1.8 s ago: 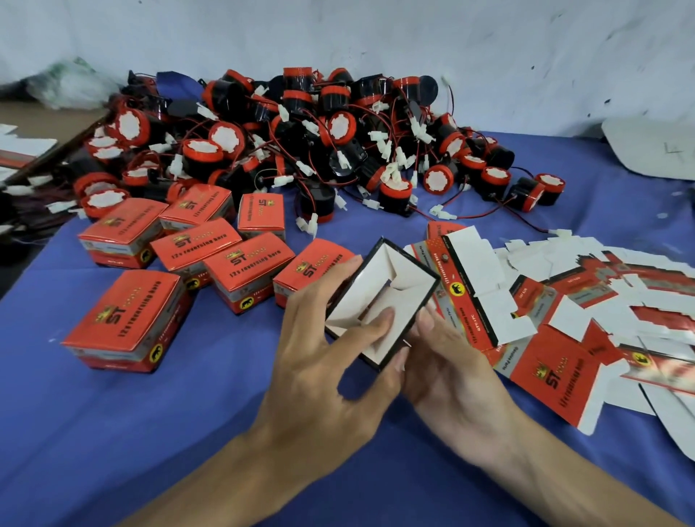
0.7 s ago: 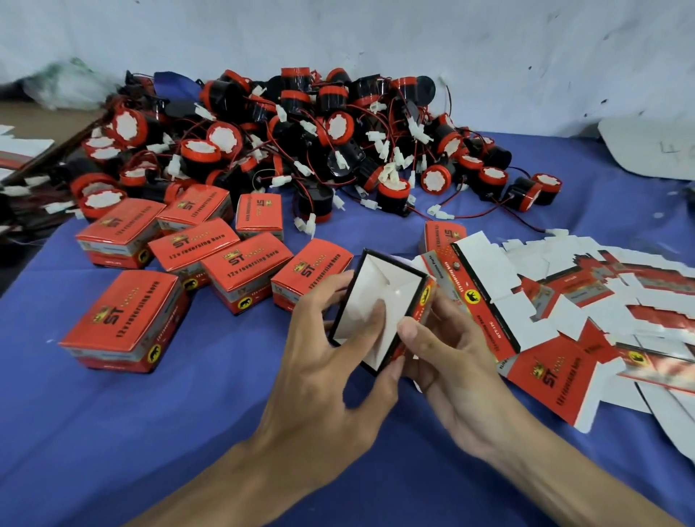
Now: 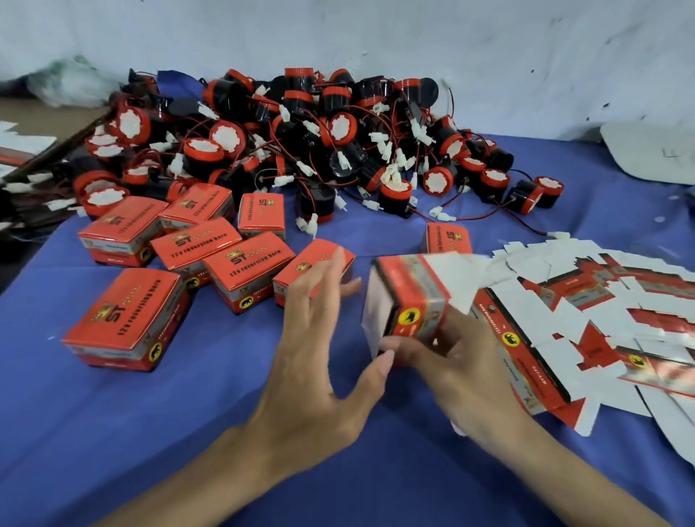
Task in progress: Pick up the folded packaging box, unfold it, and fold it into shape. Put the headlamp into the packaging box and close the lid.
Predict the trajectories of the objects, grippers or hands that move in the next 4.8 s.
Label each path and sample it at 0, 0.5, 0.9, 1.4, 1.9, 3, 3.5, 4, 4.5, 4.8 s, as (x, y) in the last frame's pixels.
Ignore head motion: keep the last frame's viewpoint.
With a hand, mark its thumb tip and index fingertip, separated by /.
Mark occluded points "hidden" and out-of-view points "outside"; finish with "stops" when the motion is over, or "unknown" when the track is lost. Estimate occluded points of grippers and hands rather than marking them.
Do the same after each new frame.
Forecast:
red packaging box: (407, 302) (337, 318) (349, 320) (350, 326) (352, 324) (351, 326) (346, 326) (354, 323) (336, 321) (343, 319)
black and red headlamp: (395, 195) (395, 195) (395, 195) (394, 195) (404, 253) (342, 327) (339, 335) (337, 334) (311, 337) hidden
closed red product box: (447, 240) (447, 240) (447, 252) (326, 217) stops
left hand: (392, 346)/(355, 245) (327, 293)/(287, 251) (341, 308)/(344, 284) (337, 314)/(347, 288) (337, 314)/(347, 282) (357, 313)/(351, 273) (339, 321)/(338, 273) (364, 331)/(344, 268) (370, 348)/(340, 277) (369, 343)/(337, 273)
right hand: (375, 335)/(389, 341) (411, 357)/(412, 348) (429, 258)/(471, 225) (390, 214)/(414, 202) (396, 268)/(412, 228) (391, 304)/(333, 282) (368, 352)/(311, 318) (395, 300)/(413, 323) (346, 311)/(328, 307) (311, 311)/(326, 330)

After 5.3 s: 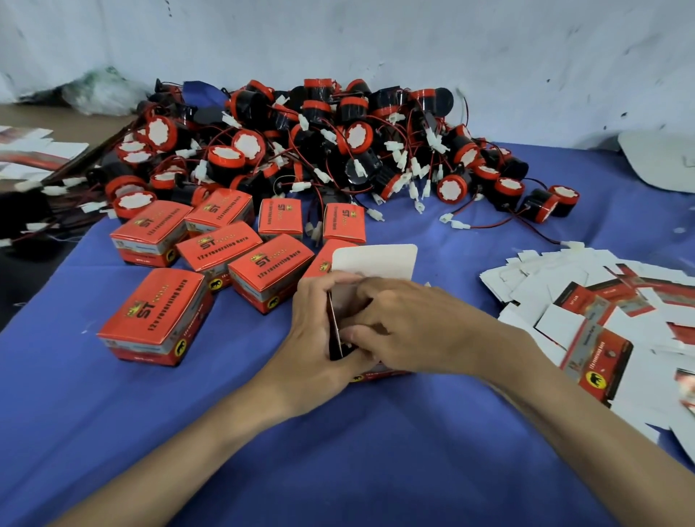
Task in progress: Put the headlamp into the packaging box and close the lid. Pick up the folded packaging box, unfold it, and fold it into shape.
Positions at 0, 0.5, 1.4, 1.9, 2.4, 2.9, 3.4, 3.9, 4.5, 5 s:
red packaging box: (369, 324) (366, 328) (373, 334) (374, 335) (375, 334) (353, 315) (309, 316) (232, 311) stops
red packaging box: (592, 356) (592, 356) (592, 356) (592, 356) (592, 356) (592, 356) (541, 354) (459, 323) (429, 310) (430, 303)
left hand: (383, 350)/(363, 280) (342, 287)/(354, 264) (374, 322)/(378, 293) (369, 339)/(373, 305) (380, 355)/(379, 310) (362, 323)/(353, 310) (376, 355)/(388, 335) (445, 365)/(410, 276) (417, 346)/(369, 257) (409, 316)/(398, 276)
right hand: (342, 319)/(345, 340) (354, 323)/(329, 333) (390, 319)/(382, 291) (399, 337)/(396, 309) (390, 349)/(388, 315) (435, 348)/(496, 312) (429, 372)/(426, 324) (468, 298)/(478, 266) (459, 276)/(451, 257) (451, 286)/(460, 245)

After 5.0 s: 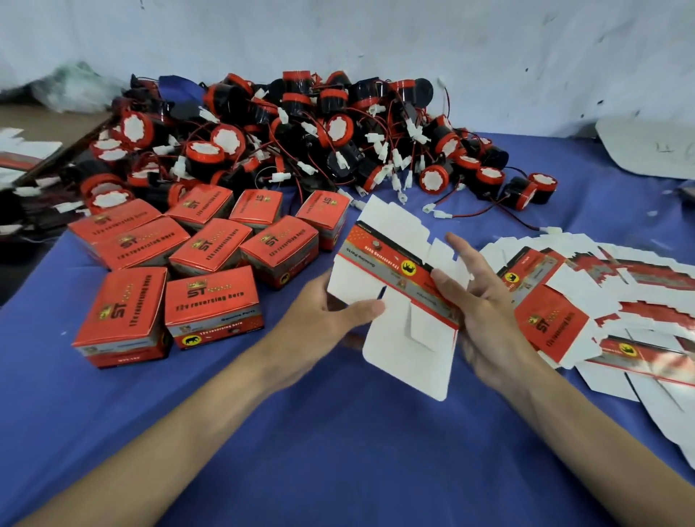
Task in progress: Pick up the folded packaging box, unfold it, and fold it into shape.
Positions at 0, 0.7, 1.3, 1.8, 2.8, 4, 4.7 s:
red packaging box: (396, 285) (392, 293) (405, 301) (410, 312) (422, 324) (404, 343) (407, 328)
left hand: (389, 304)/(379, 265) (387, 307)/(399, 293) (393, 327)/(400, 293) (396, 370)/(408, 332) (371, 275)/(384, 268) (372, 288)/(372, 273) (423, 318)/(408, 260)
right hand: (430, 273)/(439, 233) (411, 284)/(427, 263) (462, 256)/(432, 253) (449, 268)/(435, 282) (414, 288)/(423, 241) (404, 299)/(386, 321) (427, 282)/(405, 264)

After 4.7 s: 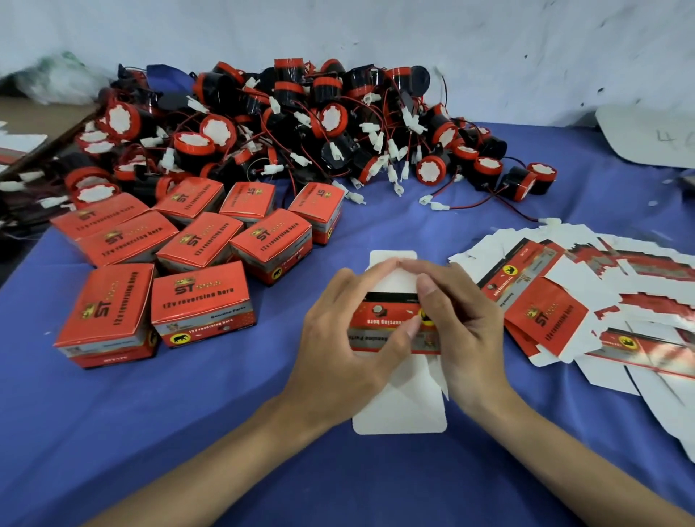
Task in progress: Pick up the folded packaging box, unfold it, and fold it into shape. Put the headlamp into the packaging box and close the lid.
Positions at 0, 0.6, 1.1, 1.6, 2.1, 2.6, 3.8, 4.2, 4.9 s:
red packaging box: (393, 331) (398, 340) (354, 287) (393, 288) (385, 280) (385, 286) (328, 262) (330, 270) (332, 272)
black and red headlamp: (367, 166) (367, 166) (367, 166) (367, 166) (367, 166) (367, 166) (382, 178) (419, 268) (449, 213)
left hand: (418, 313)/(403, 253) (414, 309)/(400, 311) (351, 263)/(344, 258) (409, 310)/(403, 280) (400, 314)/(400, 277) (382, 274)/(332, 190) (310, 271)/(313, 233) (302, 274)/(313, 234) (308, 271)/(312, 234)
right hand: (423, 276)/(400, 258) (422, 282)/(431, 328) (426, 280)/(407, 305) (410, 278)/(369, 265) (408, 279)/(374, 274) (418, 326)/(373, 298) (370, 225)/(387, 217) (423, 321)/(464, 321) (448, 172)/(450, 176)

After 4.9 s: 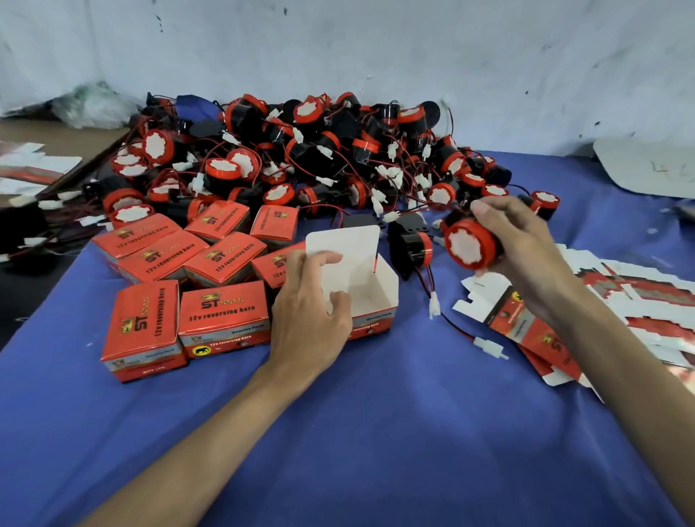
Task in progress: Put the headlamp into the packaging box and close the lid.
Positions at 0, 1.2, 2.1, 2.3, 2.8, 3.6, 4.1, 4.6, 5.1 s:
red packaging box: (356, 291) (371, 298) (374, 303) (375, 307) (388, 299) (378, 300) (380, 304) (384, 304) (388, 309)
black and red headlamp: (472, 241) (437, 225) (373, 287) (371, 302) (384, 303) hidden hidden hidden hidden
left hand: (335, 291)/(338, 256) (345, 295)/(357, 262) (352, 308)/(365, 260) (364, 287)/(364, 264) (390, 300)/(375, 259) (392, 319)/(374, 262) (372, 305)/(372, 261) (356, 270)/(375, 261) (366, 298)/(378, 275)
right hand: (466, 203)/(467, 206) (392, 247)/(427, 183) (387, 298)/(376, 258) (414, 302)/(369, 280) (430, 270)/(439, 277) (353, 307)/(370, 330) (364, 293)/(357, 308) (362, 309)/(364, 326) (414, 285)/(403, 283)

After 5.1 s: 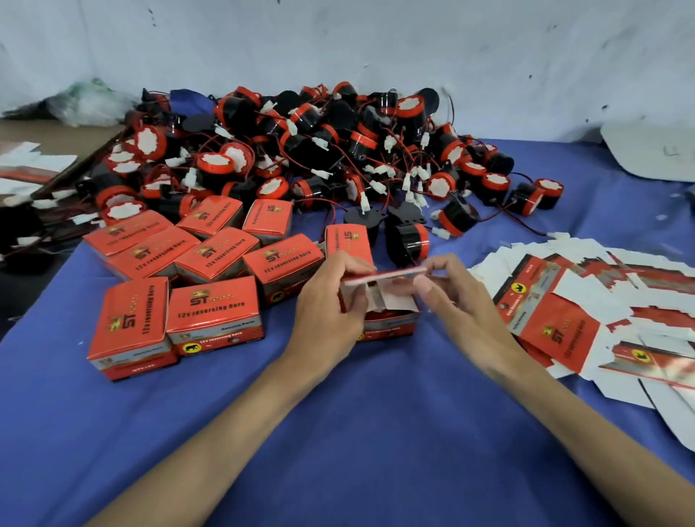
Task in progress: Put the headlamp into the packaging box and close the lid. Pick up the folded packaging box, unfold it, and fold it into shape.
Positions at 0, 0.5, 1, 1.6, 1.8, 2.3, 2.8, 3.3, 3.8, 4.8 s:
red packaging box: (380, 302) (382, 309) (384, 310) (368, 300) (305, 288) (304, 297) stops
red packaging box: (543, 310) (543, 310) (543, 310) (542, 306) (530, 307) (429, 383) (420, 372) (408, 384) (422, 327) (402, 343)
left hand: (360, 292)/(371, 267) (383, 305)/(388, 273) (380, 312)/(390, 283) (377, 312)/(382, 271) (331, 297)/(336, 271) (411, 332)/(428, 352) (391, 331)/(420, 310) (408, 349)/(420, 343) (384, 245)/(382, 235) (406, 288)/(407, 304)
right hand: (406, 277)/(396, 275) (399, 304)/(391, 273) (401, 316)/(402, 285) (484, 308)/(511, 298) (537, 276)/(523, 272) (431, 277)/(430, 307) (424, 287)/(408, 284) (382, 371)/(391, 312) (415, 296)/(457, 292) (407, 296)/(399, 275)

